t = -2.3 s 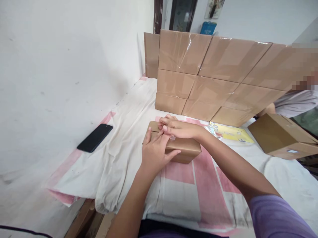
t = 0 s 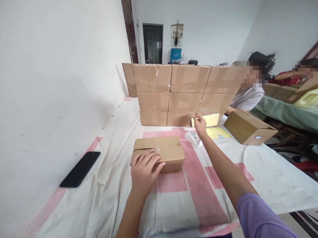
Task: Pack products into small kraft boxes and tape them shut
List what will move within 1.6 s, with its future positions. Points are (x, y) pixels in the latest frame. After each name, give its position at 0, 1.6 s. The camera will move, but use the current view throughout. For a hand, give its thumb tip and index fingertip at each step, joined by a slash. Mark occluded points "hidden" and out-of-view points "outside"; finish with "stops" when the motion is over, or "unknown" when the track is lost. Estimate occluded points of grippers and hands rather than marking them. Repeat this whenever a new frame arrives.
yellow sticker sheet: (206, 120) (213, 126)
left hand: (162, 160)/(161, 158) (141, 153)/(133, 142)
right hand: (192, 119)/(190, 118) (198, 135)/(197, 136)

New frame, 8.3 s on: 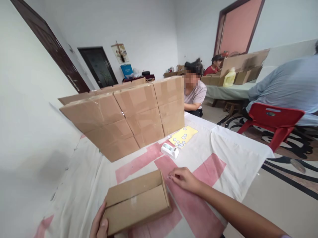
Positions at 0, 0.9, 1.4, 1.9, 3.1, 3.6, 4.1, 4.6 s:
small blue-edged label: (169, 177) (168, 190) (168, 189) (168, 190) (169, 190) (169, 190) (168, 191) (166, 189)
left hand: (107, 217)/(106, 204) (105, 223)/(101, 203) (105, 223)/(102, 202) (104, 224)/(102, 203) (105, 224)/(102, 202) (104, 223)/(101, 202) stops
right hand: (171, 176)/(169, 178) (172, 189)/(167, 190) (172, 189)/(168, 192) (172, 190)/(168, 193) (171, 190)/(170, 194) (171, 191)/(169, 194) (171, 193)/(168, 193) (173, 201)/(164, 193)

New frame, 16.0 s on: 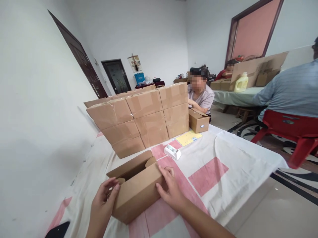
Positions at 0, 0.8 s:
left hand: (117, 184)/(114, 179) (144, 191)/(136, 176)
right hand: (159, 185)/(157, 167) (159, 189)/(154, 174)

